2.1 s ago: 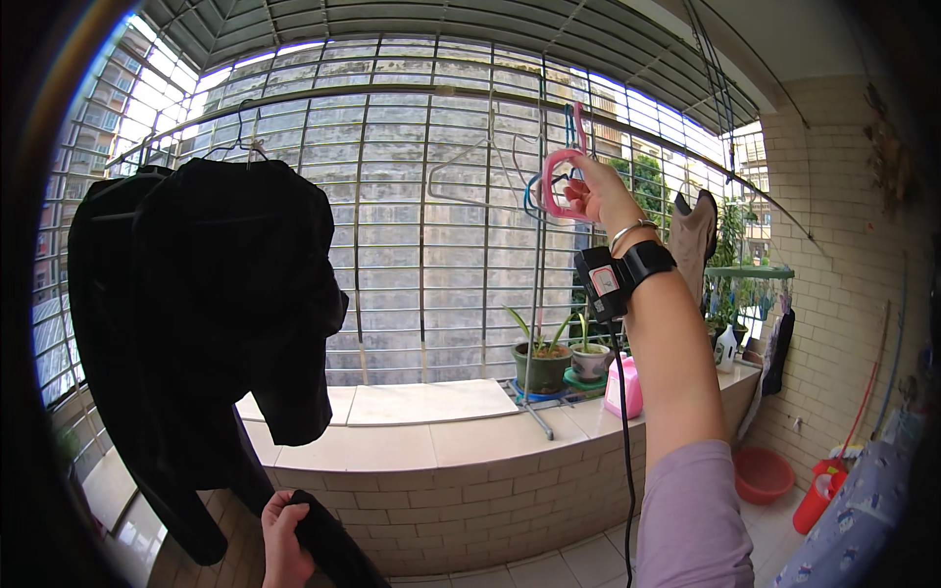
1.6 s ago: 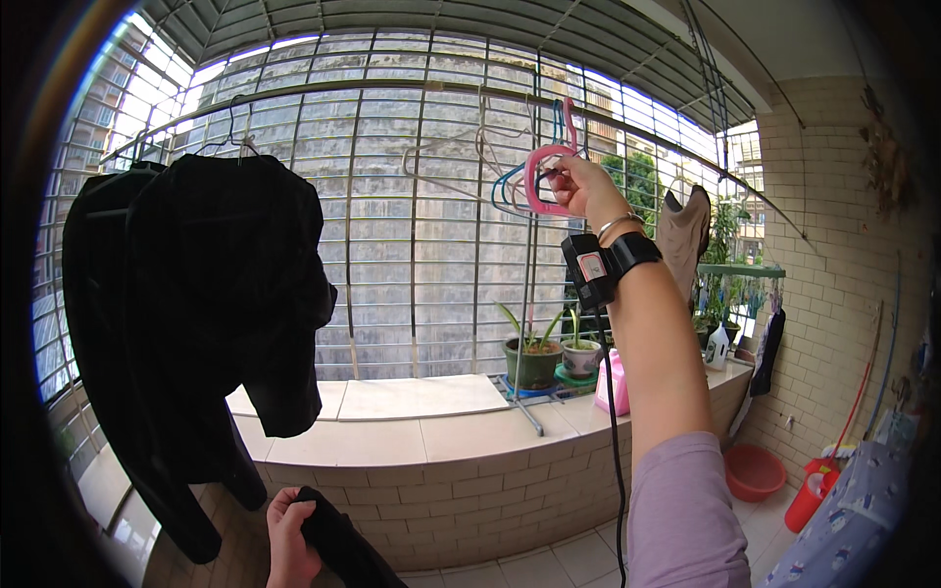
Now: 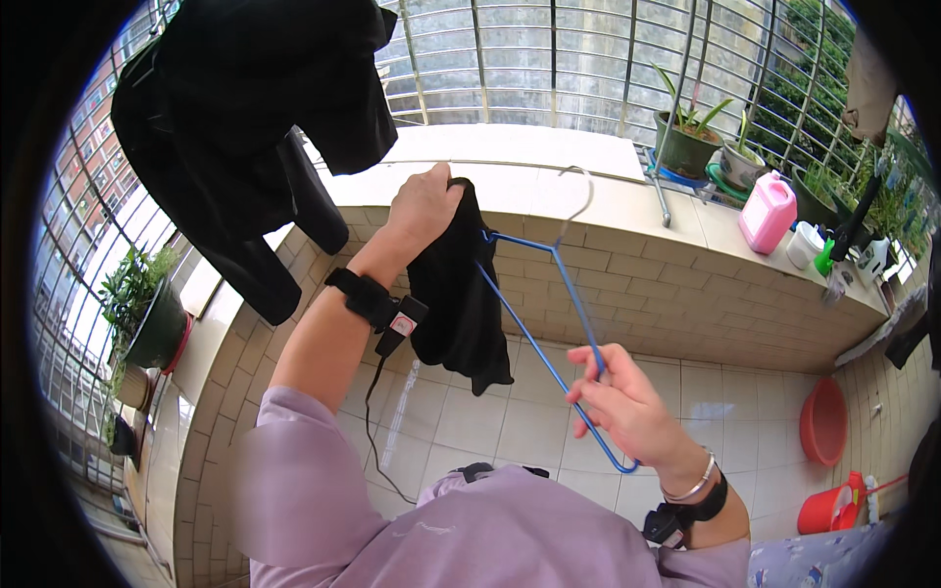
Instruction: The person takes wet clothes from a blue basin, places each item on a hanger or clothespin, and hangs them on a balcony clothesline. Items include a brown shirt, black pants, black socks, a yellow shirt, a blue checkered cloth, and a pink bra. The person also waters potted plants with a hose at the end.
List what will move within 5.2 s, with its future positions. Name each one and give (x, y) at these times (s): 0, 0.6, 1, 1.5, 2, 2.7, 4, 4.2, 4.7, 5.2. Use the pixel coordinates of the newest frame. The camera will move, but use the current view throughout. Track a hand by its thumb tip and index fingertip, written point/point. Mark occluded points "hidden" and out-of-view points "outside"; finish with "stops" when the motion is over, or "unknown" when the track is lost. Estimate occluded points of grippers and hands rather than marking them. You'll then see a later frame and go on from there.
black long pants: (453, 294) (487, 283) (477, 291) (508, 331) (513, 347) (510, 369) (412, 213) (353, 130) (296, 30) (283, 65)
dark blue wire hanger: (556, 301) (662, 240) (686, 201) (466, 212) (518, 256) (526, 307) (375, 70) outside hidden hidden
left hand: (458, 185)/(440, 186) (524, 102)/(496, 105) (472, 70)/(469, 69) (343, 179)/(336, 192) (422, 212)/(405, 228) (437, 171)/(442, 198) (369, 128)/(351, 94) (296, 148)/(288, 118) (321, 276)/(329, 250) (320, 294)/(326, 273)
right hand: (586, 389)/(585, 378) (756, 344)/(716, 341) (545, 393)/(555, 377) (674, 386)/(707, 374) (638, 349)/(638, 344) (623, 397)/(623, 385) (565, 103)/(528, 95) outside unknown

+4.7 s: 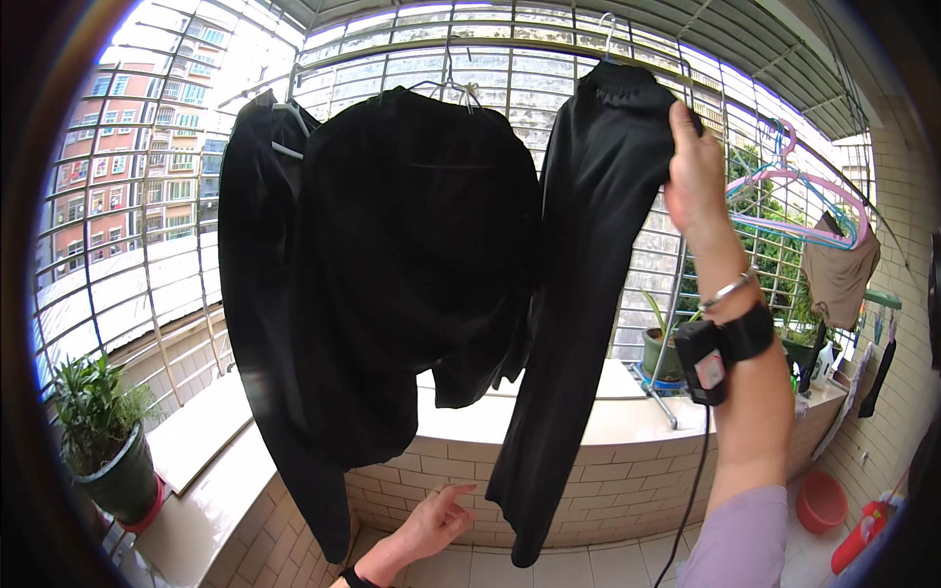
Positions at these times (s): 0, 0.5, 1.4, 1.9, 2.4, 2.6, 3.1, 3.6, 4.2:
black long pants: (581, 265) (512, 284) (666, 583) stops
left hand: (474, 517)/(471, 489) (448, 533)/(444, 510) outside outside outside outside outside outside outside
right hand: (679, 100)/(668, 132) (521, 141)/(520, 146) unknown

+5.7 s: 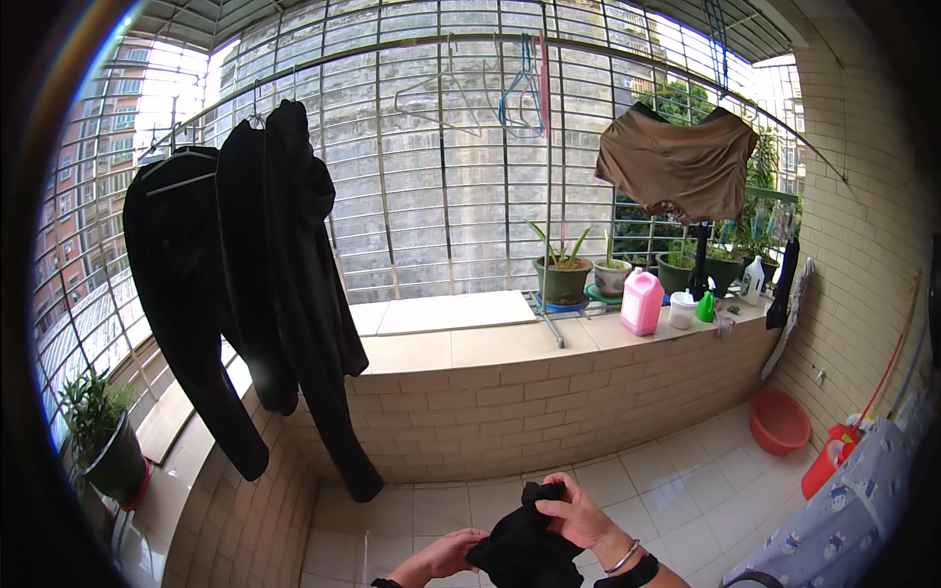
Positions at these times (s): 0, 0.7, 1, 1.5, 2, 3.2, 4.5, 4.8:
pink plastic hanger: (544, 91) (544, 91) (544, 91) hidden hidden hidden (523, 104) (549, 90)
black shorts: (526, 547) (534, 526) (535, 529) (551, 523) (544, 513) (525, 497) (442, 445) (447, 448)
left hand: (478, 542)/(490, 537) (486, 536)/(490, 538) (502, 555)/(503, 560) (478, 548)/(484, 550) (422, 497)/(432, 492) (418, 446)/(414, 427) (431, 407)/(425, 391) (447, 409)/(442, 393)
right hand: (542, 505)/(545, 484) (576, 482)/(584, 472) (576, 472)/(589, 467) (633, 454)/(642, 446) (640, 476)/(636, 469) (627, 470)/(621, 466) (562, 66)/(582, 75) (600, 62)/(604, 72)

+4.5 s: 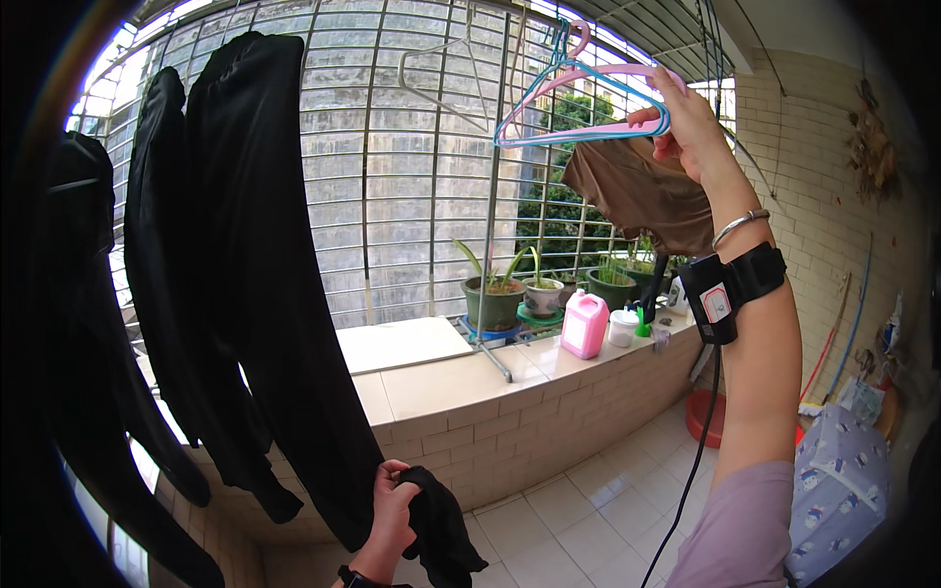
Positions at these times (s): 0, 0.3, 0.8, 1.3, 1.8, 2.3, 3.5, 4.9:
pink plastic hanger: (588, 96) (620, 87) (672, 337) (658, 473) (687, 427) (711, 435) (550, 448) (667, 470)
black shorts: (441, 529) (448, 532) (485, 528) (496, 487) (613, 466) (644, 492) (658, 534) (688, 543)
left hand: (418, 487)/(404, 467) (438, 486)/(426, 467) (478, 454)/(467, 445) (499, 403)/(480, 400) (662, 366)/(632, 342) (703, 398)/(682, 358) (544, 449)/(515, 428) (621, 516)/(597, 497)
right hand: (656, 66)/(648, 82) (690, 77)/(671, 86) (781, 385)/(753, 369) (762, 513)/(727, 537) (794, 485)/(757, 475) (814, 498)/(755, 487) (772, 475)/(787, 468) (781, 474)/(784, 470)

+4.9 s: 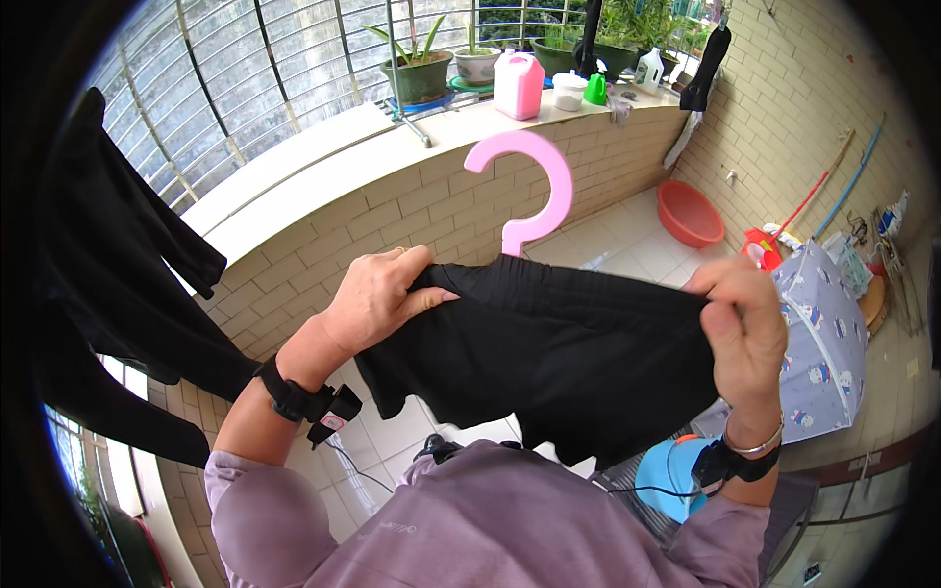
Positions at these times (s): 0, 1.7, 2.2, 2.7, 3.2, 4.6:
black shorts: (544, 360) (304, 115) (193, 17) (171, 210) stops
left hand: (451, 302)/(420, 274) (327, 454)/(330, 449) (317, 509)/(318, 508) (344, 504)/(343, 502) (358, 505)/(361, 505) (470, 472)/(463, 470)

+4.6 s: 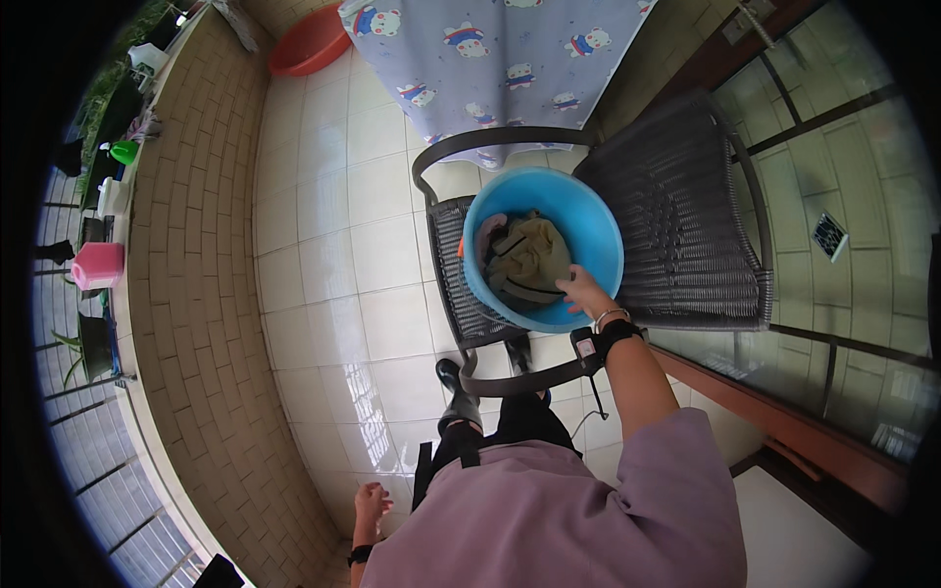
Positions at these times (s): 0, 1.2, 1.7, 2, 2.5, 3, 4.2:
yellow shirt with dark trim: (529, 257) (590, 251) (255, 313) (176, 473) (164, 519) (156, 504) (145, 483)
left hand: (379, 487)/(379, 485) (416, 377)/(405, 362) (357, 412)/(332, 382) (286, 474)/(255, 442) (338, 511)/(304, 497) (245, 500)/(244, 482) (155, 580)/(150, 567)
right hand: (555, 281)/(571, 268) (665, 198)/(634, 193) unknown

